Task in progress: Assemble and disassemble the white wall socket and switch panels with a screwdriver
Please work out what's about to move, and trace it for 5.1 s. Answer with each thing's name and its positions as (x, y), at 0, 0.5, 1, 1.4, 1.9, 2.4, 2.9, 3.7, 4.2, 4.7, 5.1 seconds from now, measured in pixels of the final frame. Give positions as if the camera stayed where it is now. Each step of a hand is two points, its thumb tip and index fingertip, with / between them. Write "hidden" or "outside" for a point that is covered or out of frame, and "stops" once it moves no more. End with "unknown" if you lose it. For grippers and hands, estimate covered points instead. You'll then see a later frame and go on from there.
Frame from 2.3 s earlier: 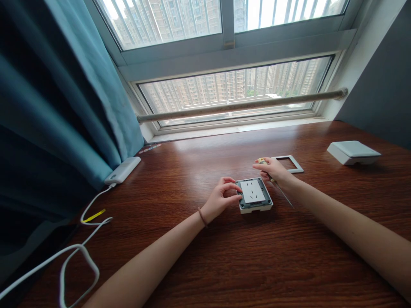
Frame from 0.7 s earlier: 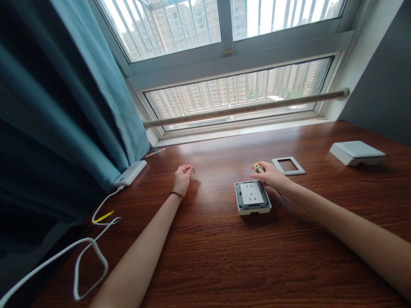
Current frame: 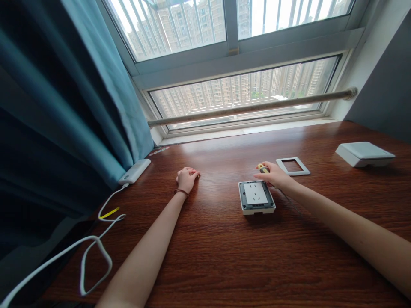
yellow and gray screwdriver: (268, 174) (268, 173) (290, 158) (288, 155) (283, 156) (282, 159) stops
left hand: (198, 172)/(197, 174) (197, 170)/(197, 172) (233, 182)/(232, 169) (258, 205)/(249, 175) (258, 207)/(251, 179) (259, 207)/(252, 179) stops
right hand: (254, 176)/(257, 170) (255, 174)/(258, 170) (291, 131)/(289, 141) (280, 156)/(285, 152) (274, 161)/(280, 157) (273, 170)/(277, 159) (275, 169)/(276, 138) (281, 159)/(280, 144) (283, 156)/(282, 144) (288, 156)/(281, 143) (289, 156)/(280, 140)

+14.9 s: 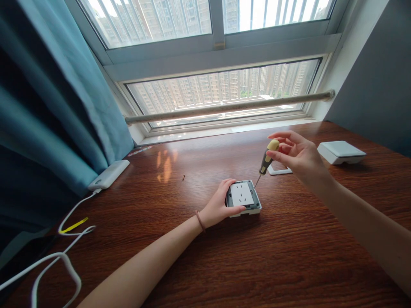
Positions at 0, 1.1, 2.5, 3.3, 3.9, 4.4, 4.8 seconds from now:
yellow and gray screwdriver: (266, 160) (271, 162) (271, 162) (271, 163) (267, 160) (289, 188) (286, 189)
right hand: (268, 154)/(271, 139) (270, 148)/(266, 138) (266, 154)/(266, 147) (267, 155)/(265, 141) (274, 149)/(270, 135) (263, 188)/(257, 193) (262, 188)/(254, 193)

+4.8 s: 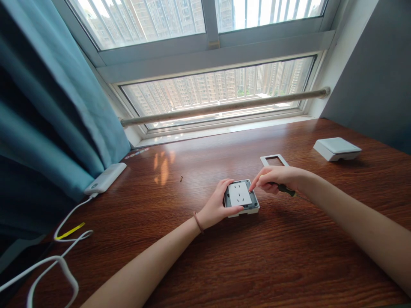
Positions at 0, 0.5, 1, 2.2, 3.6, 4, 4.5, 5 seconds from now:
yellow and gray screwdriver: (283, 187) (273, 189) (273, 187) (273, 190) (273, 194) (275, 194) (275, 192) (277, 189)
small dark screw: (250, 191) (250, 192) (250, 191) (197, 169) (184, 180) stops
left hand: (243, 210)/(238, 182) (243, 210)/(238, 183) (243, 210)/(238, 182) (196, 173)/(196, 176) (183, 181)/(182, 184) (183, 181)/(181, 184) (183, 181)/(181, 184) (203, 187)/(195, 173)
right hand: (259, 187)/(252, 192) (253, 196)/(251, 194) (252, 193)/(249, 191) (253, 166)/(252, 167) (262, 183)/(260, 179) (264, 180)/(262, 175) (264, 180)/(262, 174) (257, 190)/(254, 173)

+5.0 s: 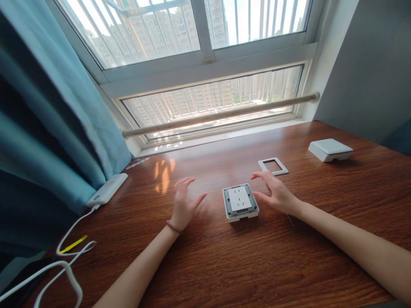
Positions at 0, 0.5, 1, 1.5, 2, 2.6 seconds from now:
white and gray socket module: (240, 199) (239, 198) (239, 199) (239, 199) (240, 201) (254, 169)
left hand: (204, 193)/(195, 180) (234, 219)/(228, 188) (233, 218)/(228, 190) (234, 219)/(226, 189) (235, 227)/(226, 188) (242, 222)/(245, 211)
right hand: (255, 193)/(252, 176) (254, 216)/(245, 182) (253, 214)/(244, 184) (253, 214)/(244, 183) (255, 221)/(245, 182) (262, 179)/(262, 162)

